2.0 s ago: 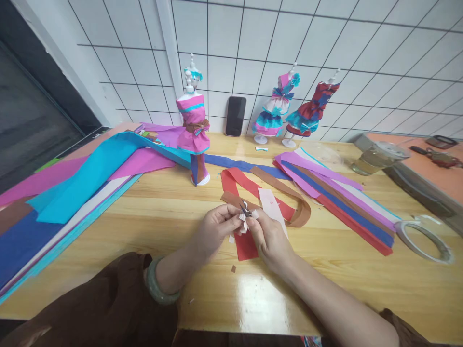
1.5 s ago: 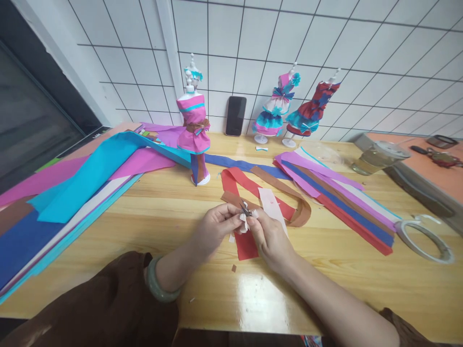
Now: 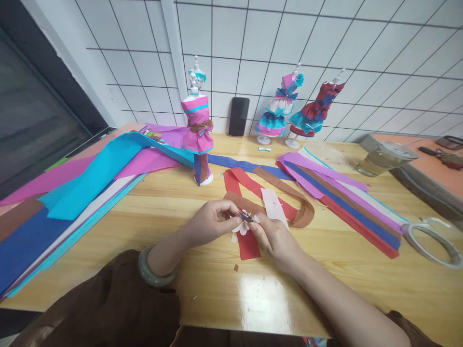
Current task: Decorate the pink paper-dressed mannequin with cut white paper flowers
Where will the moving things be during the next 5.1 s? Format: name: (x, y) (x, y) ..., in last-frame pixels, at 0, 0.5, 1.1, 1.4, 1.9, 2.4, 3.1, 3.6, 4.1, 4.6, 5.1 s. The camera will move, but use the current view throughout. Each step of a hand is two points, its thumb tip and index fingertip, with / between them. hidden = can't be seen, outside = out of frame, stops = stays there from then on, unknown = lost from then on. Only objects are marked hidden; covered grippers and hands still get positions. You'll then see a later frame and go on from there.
small dark thread snips: (248, 218) (255, 208) (249, 217) (247, 217) (245, 217) (246, 217) (245, 217) (245, 217) (267, 203) (291, 200) (306, 211)
white paper flower: (242, 227) (241, 225) (242, 225) (241, 226) (240, 226) (239, 226) (239, 225) (239, 225) (237, 214) (231, 208) (224, 198)
left hand: (245, 220)/(244, 225) (245, 217)/(241, 224) (246, 218)/(244, 223) (247, 218)/(241, 223) (246, 219)/(239, 223) (246, 219)/(239, 224) (246, 218)/(240, 222) (246, 219)/(239, 223) (239, 207)/(237, 212) (234, 203)/(235, 207) (226, 194)/(227, 196)
right hand: (250, 224)/(251, 232) (258, 213)/(259, 227) (253, 214)/(258, 235) (252, 216)/(259, 238) (250, 216)/(255, 237) (249, 214)/(253, 235) (249, 215)/(253, 238) (251, 214)/(253, 237) (271, 197)/(258, 208) (291, 210)/(296, 217) unknown

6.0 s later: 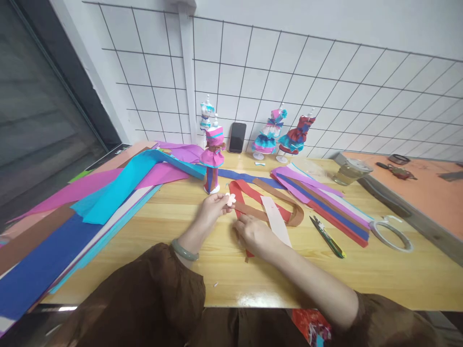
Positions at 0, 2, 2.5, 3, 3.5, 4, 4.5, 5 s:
white paper flower: (231, 200) (236, 203) (237, 203) (240, 205) (238, 205) (241, 204) (243, 208) (243, 207)
left hand: (232, 196)/(232, 198) (239, 199)/(237, 200) (240, 200)/(238, 202) (242, 201)/(240, 204) (242, 201)/(240, 206) (245, 206)/(241, 199) (246, 210)/(243, 202) (246, 208)/(241, 198)

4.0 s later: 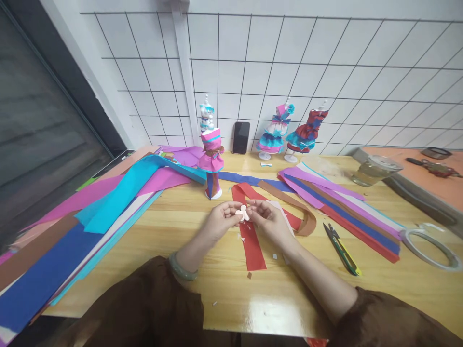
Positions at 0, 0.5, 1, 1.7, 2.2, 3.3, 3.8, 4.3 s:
right hand: (250, 210)/(248, 203) (247, 213)/(247, 204) (251, 210)/(250, 203) (254, 207)/(254, 199) (249, 211)/(249, 203) (247, 218)/(240, 217) (248, 215)/(242, 216) (247, 215)/(244, 217)

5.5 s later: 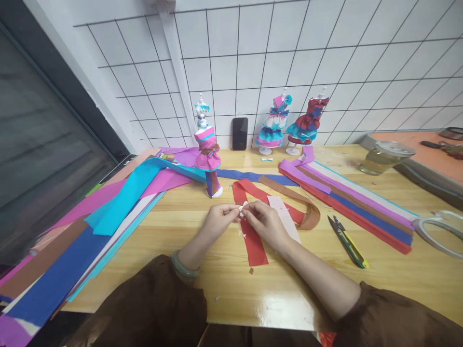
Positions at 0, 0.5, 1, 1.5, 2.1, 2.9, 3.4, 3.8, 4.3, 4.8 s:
white paper flower: (242, 209) (242, 210) (241, 209) (230, 206) hidden hidden hidden hidden hidden hidden
white paper flower: hidden hidden hidden (246, 207) (243, 208) (238, 206) (240, 212) (237, 215) (234, 218) (234, 218)
left hand: (243, 209)/(246, 209) (243, 210)/(246, 209) (243, 209)/(244, 210) (227, 205)/(229, 206) (241, 216)/(243, 200) (245, 211)/(245, 202) (244, 209)/(241, 215) (242, 213)/(235, 219) (236, 206)/(230, 201) (235, 206)/(234, 202)
right hand: (246, 211)/(243, 214) (246, 211)/(244, 216) (244, 212)/(244, 215) (248, 205)/(248, 208) (246, 207)/(245, 211) (245, 209)/(243, 203) (244, 210)/(244, 205) (250, 205)/(247, 202) (278, 198)/(273, 194) (431, 237)/(429, 243)

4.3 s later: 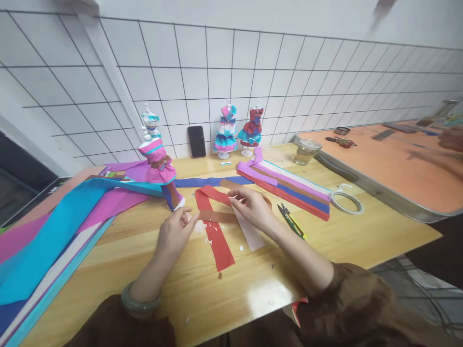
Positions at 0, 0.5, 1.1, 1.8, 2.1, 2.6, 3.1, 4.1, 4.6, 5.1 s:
roll of white double-sided tape: (347, 202) (346, 201) (279, 194) (213, 213) (222, 206) (233, 202) (232, 206) stops
short piece of white tape: hidden hidden hidden hidden hidden hidden (215, 228) (218, 217) (214, 221) (214, 220)
left hand: (197, 215)/(193, 212) (197, 215)/(196, 211) (205, 221)/(207, 215) (181, 208)/(189, 206) (174, 205)/(188, 199) (210, 231)/(216, 211) (213, 232)/(218, 210) (213, 224)/(218, 231) (218, 230)/(220, 227) (217, 229)/(220, 226)
right hand: (234, 199)/(229, 196) (339, 205)/(339, 209) (283, 217)/(278, 212) (223, 231)/(222, 229) (230, 224)/(229, 221) (235, 213)/(238, 211) (224, 226)/(222, 226) (220, 224)/(214, 219) (214, 233)/(208, 218) (214, 235)/(208, 216)

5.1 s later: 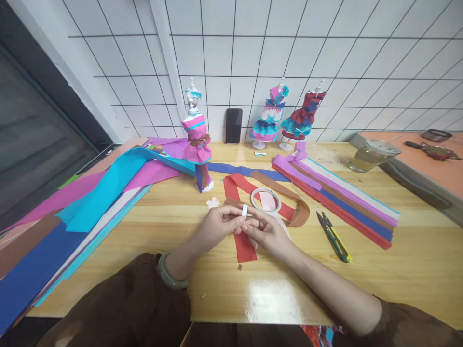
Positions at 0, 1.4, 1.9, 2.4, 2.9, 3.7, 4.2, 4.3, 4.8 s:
short piece of white tape: (245, 211) (244, 222) (245, 224) stops
left hand: (247, 221)/(249, 219) (246, 225)/(246, 227) (245, 226)/(246, 228) (243, 228)/(246, 229) (244, 227)/(246, 229) (246, 225)/(247, 228) (242, 223)/(243, 232) stops
right hand: (243, 226)/(237, 205) (251, 226)/(244, 218) (250, 226)/(243, 219) (251, 227)/(244, 219) (250, 228)/(244, 221) (253, 226)/(245, 218) (252, 226)/(244, 219) (252, 226)/(244, 219) (250, 225)/(244, 225)

